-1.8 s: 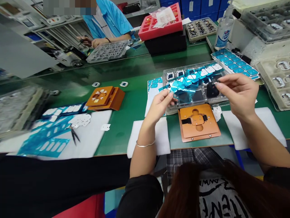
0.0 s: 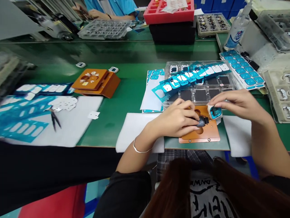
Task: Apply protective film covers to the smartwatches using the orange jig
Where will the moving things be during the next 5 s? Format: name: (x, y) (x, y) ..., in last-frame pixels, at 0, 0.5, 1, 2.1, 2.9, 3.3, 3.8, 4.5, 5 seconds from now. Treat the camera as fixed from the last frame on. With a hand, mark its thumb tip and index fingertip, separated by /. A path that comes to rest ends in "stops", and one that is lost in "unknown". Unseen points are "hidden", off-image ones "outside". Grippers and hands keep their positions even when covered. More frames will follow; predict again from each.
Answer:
white-backed film cover: (201, 122) (199, 122) hidden hidden hidden hidden (200, 112) (200, 121) (219, 112)
white smartwatch case: (215, 111) (206, 120) (198, 121) (198, 121) (198, 121) (198, 122) (199, 112) (199, 120) (191, 112)
left hand: (200, 130)/(199, 129) (196, 128)/(195, 125) (185, 97)/(182, 104) (173, 87)/(172, 96) (159, 78)/(161, 88) (174, 87)/(174, 95) (201, 130)/(199, 103) (202, 134)/(208, 113) (193, 134)/(195, 103)
right hand: (213, 105)/(209, 106) (203, 128)/(209, 122) (199, 127)/(197, 118) (205, 136)/(197, 99) (172, 133)/(160, 114) (198, 131)/(200, 120) (209, 112)/(198, 108) (198, 114)/(202, 116) (221, 110)/(227, 113)

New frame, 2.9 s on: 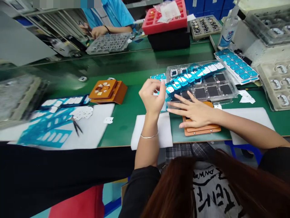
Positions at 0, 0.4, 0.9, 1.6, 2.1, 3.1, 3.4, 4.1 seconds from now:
white-backed film cover: hidden hidden (200, 105) (200, 114) (214, 103) hidden hidden hidden
white smartwatch case: (199, 115) (200, 116) (199, 106) (199, 114) (192, 108) (195, 114) stops
left hand: (163, 81)/(165, 90) (176, 87)/(176, 95) (202, 121)/(198, 98) (203, 125)/(206, 106) (195, 125)/(194, 98) (198, 123)/(198, 105) (199, 125)/(203, 107) (193, 129)/(203, 101)
right hand: (177, 127)/(166, 112) (200, 124)/(201, 114) (206, 104)/(198, 102) (198, 108)/(201, 110) (216, 102)/(220, 103) (210, 100)/(206, 102) (206, 111)/(202, 106) (205, 118)/(206, 111)

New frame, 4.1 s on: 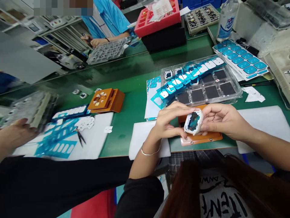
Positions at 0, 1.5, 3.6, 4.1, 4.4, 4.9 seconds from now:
long blue strip of white film covers: (188, 78) (188, 78) (188, 78) (188, 78) (187, 80) (185, 83)
white smartwatch case: (193, 122) (10, 136) stops
left hand: (186, 144)/(195, 111) (143, 100)/(140, 96) (161, 159)/(158, 156) (176, 158)/(176, 154) (175, 167)/(176, 155) (160, 135)/(165, 129)
right hand: (198, 133)/(200, 122) (195, 121)/(193, 112) unknown

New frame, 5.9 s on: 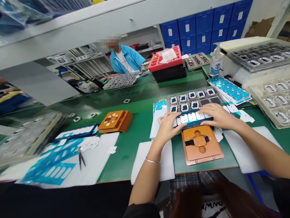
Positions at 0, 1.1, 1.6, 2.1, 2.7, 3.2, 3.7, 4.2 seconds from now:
long blue strip of white film covers: (204, 115) (205, 113) (209, 109) (212, 109) (206, 109) stops
white-backed film cover: (176, 122) (177, 120) (184, 113) (189, 115) (185, 118) (190, 123) stops
left hand: (186, 124)/(182, 114) (186, 125)/(182, 116) (182, 117)/(182, 119) (188, 123)/(188, 120) (192, 125)/(190, 123) (191, 125)/(190, 127) (190, 126)/(187, 130) (191, 127)/(187, 131)
right hand: (200, 124)/(197, 113) (201, 119)/(196, 117) (201, 115)/(195, 116) (193, 124)/(188, 119) (192, 128)/(184, 123) (191, 128)/(186, 122) (190, 128)/(188, 122) (192, 124)/(190, 122)

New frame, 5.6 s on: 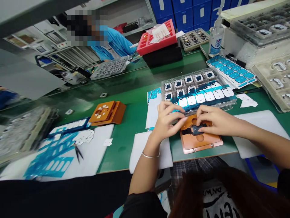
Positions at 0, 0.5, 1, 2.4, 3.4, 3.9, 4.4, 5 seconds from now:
white smartwatch case: (210, 74) (210, 74) (210, 72) (195, 127) stops
left hand: (187, 118)/(185, 120) (200, 141)/(204, 133) (200, 141)/(204, 134) (185, 118)/(187, 118) (185, 119)/(187, 119) (166, 105)/(168, 107) (167, 105)/(168, 109) (169, 106)/(171, 110)
right hand: (199, 128)/(198, 128) (213, 75)/(209, 74) (210, 73)/(211, 72) (196, 136)/(196, 128) (198, 134)/(195, 128) (189, 146)/(174, 116) (196, 134)/(195, 127) (197, 134)/(192, 128)

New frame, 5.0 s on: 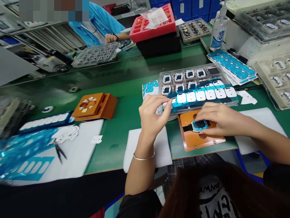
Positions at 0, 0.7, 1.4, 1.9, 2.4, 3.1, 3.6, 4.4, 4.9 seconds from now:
white-backed film cover: hidden hidden hidden hidden (197, 105) (194, 118) (199, 129) (221, 116) hidden
white smartwatch case: (200, 125) (200, 124) hidden hidden (197, 106) (195, 118) (200, 128) (174, 107) (136, 104)
left hand: (171, 100)/(172, 105) (171, 101)/(172, 104) (168, 94)/(169, 94) unknown
right hand: (199, 131)/(194, 125) (198, 136)/(190, 120) (187, 129)/(173, 117) unknown

